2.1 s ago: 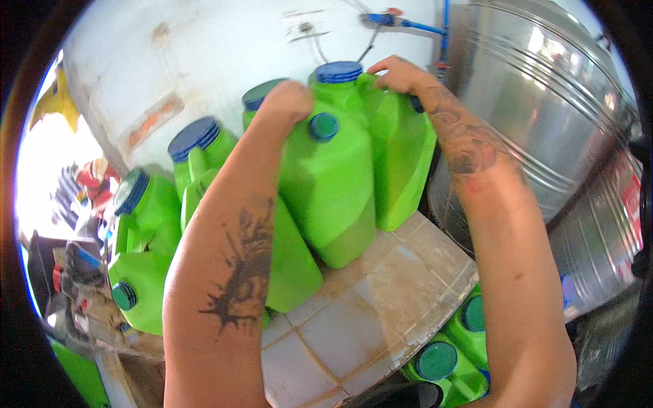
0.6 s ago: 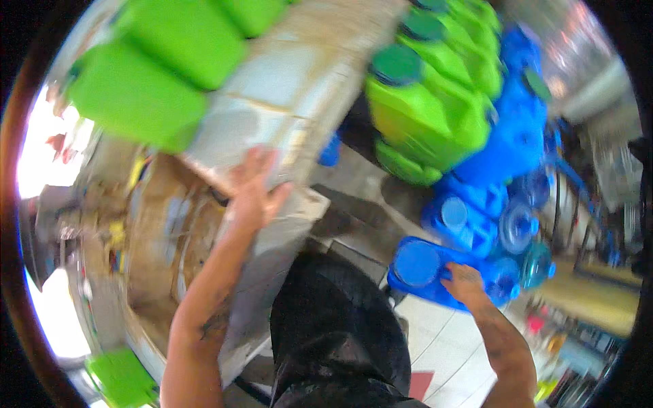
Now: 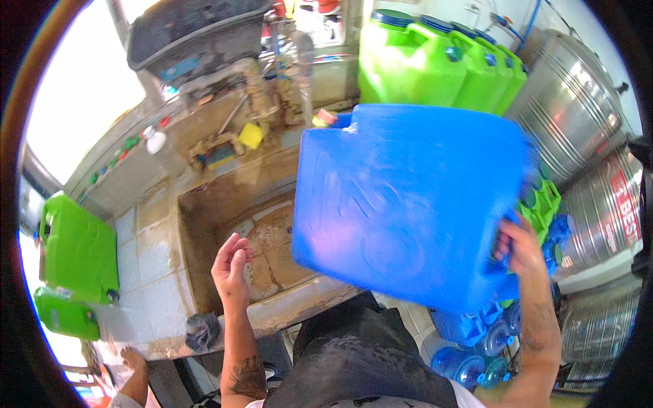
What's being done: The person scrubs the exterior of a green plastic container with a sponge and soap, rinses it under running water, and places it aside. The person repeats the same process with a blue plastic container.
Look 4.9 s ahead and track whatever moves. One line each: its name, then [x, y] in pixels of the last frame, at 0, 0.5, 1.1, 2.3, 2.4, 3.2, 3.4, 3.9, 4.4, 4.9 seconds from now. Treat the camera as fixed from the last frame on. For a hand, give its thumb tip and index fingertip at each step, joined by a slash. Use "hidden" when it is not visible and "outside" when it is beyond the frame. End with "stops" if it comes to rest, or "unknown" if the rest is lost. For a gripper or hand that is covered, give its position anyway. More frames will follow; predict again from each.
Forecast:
blue plastic jerrycan: [408, 204] [306, 210] [298, 187] [244, 234] [244, 234] [244, 234] [244, 234] [244, 234] [250, 230] [246, 228]
yellow sponge with green scouring side: [324, 118] [324, 118] [324, 118] [327, 195] [318, 192] [289, 181] [287, 184] [308, 176] [297, 210] [260, 210]
translucent white soap bottle: [161, 149] [161, 149] [161, 149] [204, 164] [200, 166] [201, 139] [199, 132] [156, 155] [165, 154] [165, 154]
left hand: [242, 251]/[238, 235] [281, 205]/[275, 190] [335, 155]/[329, 140] [188, 177]/[178, 155] [191, 182]/[188, 152] [203, 144]/[214, 127] [199, 140]/[209, 123] [171, 155]/[158, 155] [232, 194]/[224, 184] [254, 194]/[246, 186]
right hand: [501, 223]/[503, 215] [291, 187]/[283, 175] [348, 143]/[339, 136] [338, 176]/[324, 179] [328, 170]/[312, 174] [293, 155]/[280, 162] [279, 156]/[269, 165] [318, 159]/[299, 160] [311, 219]/[306, 204] [282, 244]/[256, 217]

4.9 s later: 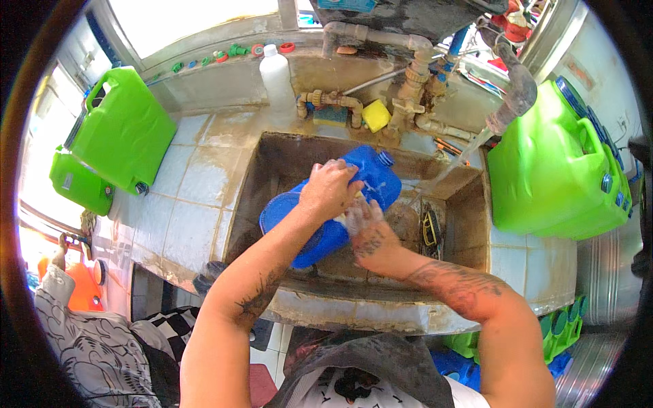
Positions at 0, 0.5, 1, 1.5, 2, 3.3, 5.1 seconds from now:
blue plastic jerrycan: [329, 209] [335, 199] [329, 204] [330, 206] [335, 207] [330, 219] [362, 239]
yellow sponge with green scouring side: [356, 204] [354, 197] [351, 188] [347, 179] [357, 241] [334, 217] [356, 171]
left hand: [362, 186]/[356, 170] [371, 183]/[367, 168] [371, 182]/[366, 177] [335, 139]/[339, 143] [375, 197]/[364, 190] [294, 187]/[291, 193] [339, 208]/[346, 196]
right hand: [354, 247]/[347, 208] [351, 247]/[340, 197] [359, 250]/[337, 207] [368, 196]/[351, 169] [349, 261]/[347, 234] [338, 220]/[339, 198] [369, 170]/[359, 163]

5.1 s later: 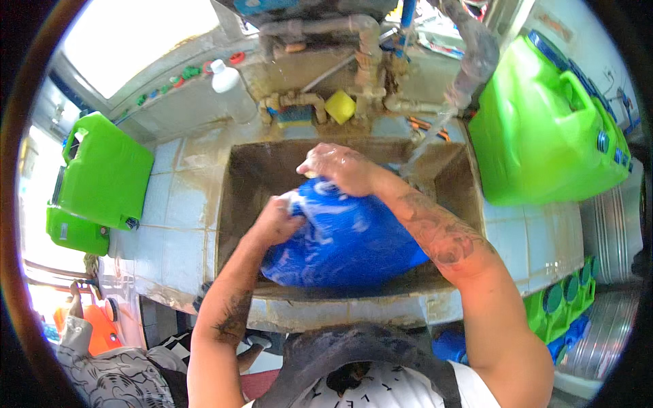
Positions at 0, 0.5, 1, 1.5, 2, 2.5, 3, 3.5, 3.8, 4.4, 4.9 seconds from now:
blue plastic jerrycan: [342, 235] [333, 245] [333, 242] [305, 215] [303, 216] [312, 215] [310, 226] [315, 222] [304, 219] [309, 218] [341, 230]
yellow sponge with green scouring side: [311, 172] [407, 219] [336, 195] [335, 166] [365, 222] [313, 154] [307, 166] [355, 144] [345, 156] [323, 181] [373, 192]
left hand: [308, 210]/[314, 196] [277, 240]/[276, 229] [280, 226]/[279, 222] [263, 222]/[261, 227] [261, 228]/[262, 226] [285, 223]/[282, 214] [290, 217]/[284, 216] [305, 219]/[298, 209] [291, 212]/[291, 207] [297, 200]/[300, 192] [276, 243]/[278, 230]
right hand: [329, 167]/[318, 161] [388, 234]/[393, 208] [353, 208]/[346, 204] [321, 189]/[323, 171] [347, 222]/[354, 204] [339, 169]/[330, 167] [309, 190]/[309, 183] [350, 151]/[349, 146] [313, 202]/[315, 190] [334, 186]/[326, 161] [378, 206]/[377, 187]

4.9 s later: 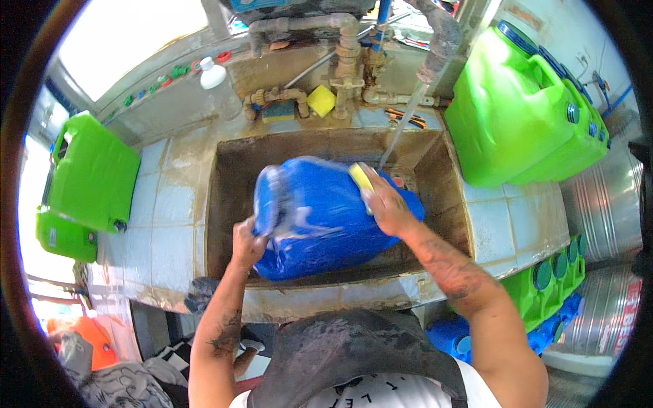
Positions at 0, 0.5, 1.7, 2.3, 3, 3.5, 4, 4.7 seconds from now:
blue plastic jerrycan: [332, 219] [346, 227] [305, 216] [305, 226] [305, 224] [314, 213] [306, 199] [329, 195]
yellow sponge with green scouring side: [361, 178] [388, 199] [370, 209] [352, 214] [361, 231] [403, 115] [405, 114] [412, 115]
left hand: [269, 236]/[271, 222] [284, 230]/[286, 220] [347, 194]/[345, 182] [336, 201]/[335, 189] [336, 203]/[332, 193] [376, 220]/[368, 208] [356, 176]/[347, 175] [384, 154]/[377, 157]
right hand: [366, 190]/[364, 175] [374, 212]/[383, 188] [362, 220]/[364, 208] [348, 201]/[346, 207] [368, 243]/[370, 237] [411, 124]/[407, 115] [409, 129]/[407, 119] [377, 193]/[393, 171]

